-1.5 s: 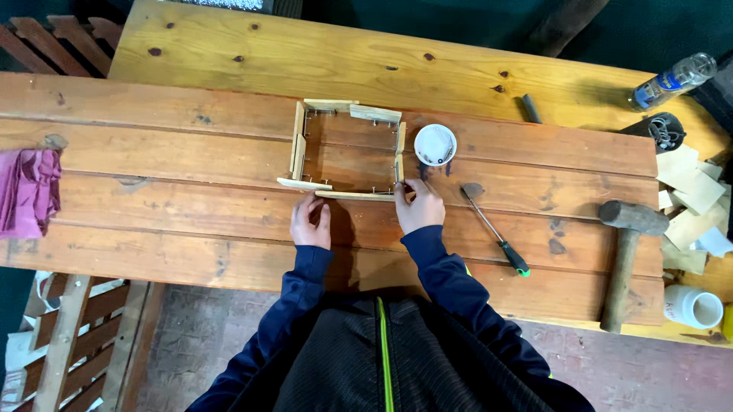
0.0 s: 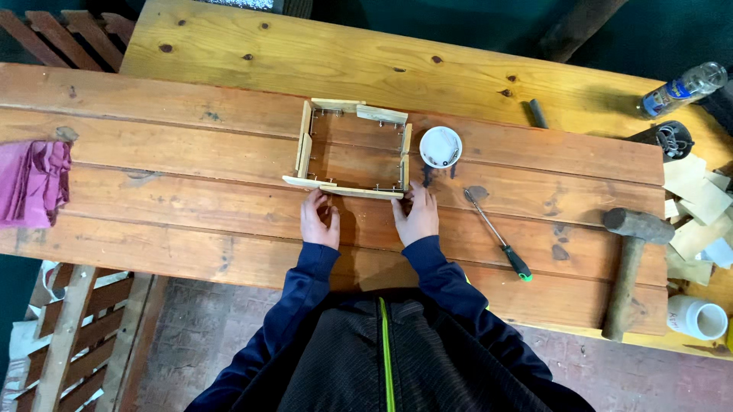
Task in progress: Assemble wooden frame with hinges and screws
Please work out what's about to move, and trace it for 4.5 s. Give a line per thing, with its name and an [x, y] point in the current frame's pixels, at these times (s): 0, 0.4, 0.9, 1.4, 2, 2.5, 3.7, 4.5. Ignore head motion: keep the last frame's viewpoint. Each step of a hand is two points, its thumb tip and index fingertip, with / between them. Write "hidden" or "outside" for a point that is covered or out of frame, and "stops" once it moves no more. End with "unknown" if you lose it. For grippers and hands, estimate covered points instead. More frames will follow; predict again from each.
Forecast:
screwdriver with black and green handle: [502, 241] [502, 241] [502, 241] [502, 241] [502, 241] [502, 241] [502, 241] [526, 253]
left hand: [333, 209]/[318, 190] [333, 208]/[317, 189] [335, 210]/[318, 189] [337, 210]/[319, 189] [337, 211]/[313, 187] [335, 211]/[306, 183] [343, 218]/[335, 213] [364, 330]/[376, 323]
right hand: [396, 200]/[410, 183] [387, 204]/[409, 181] [387, 201]/[410, 182] [388, 200]/[411, 180] [387, 200]/[410, 181] [385, 199]/[411, 180] [454, 225]/[474, 219] [506, 277]/[526, 275]

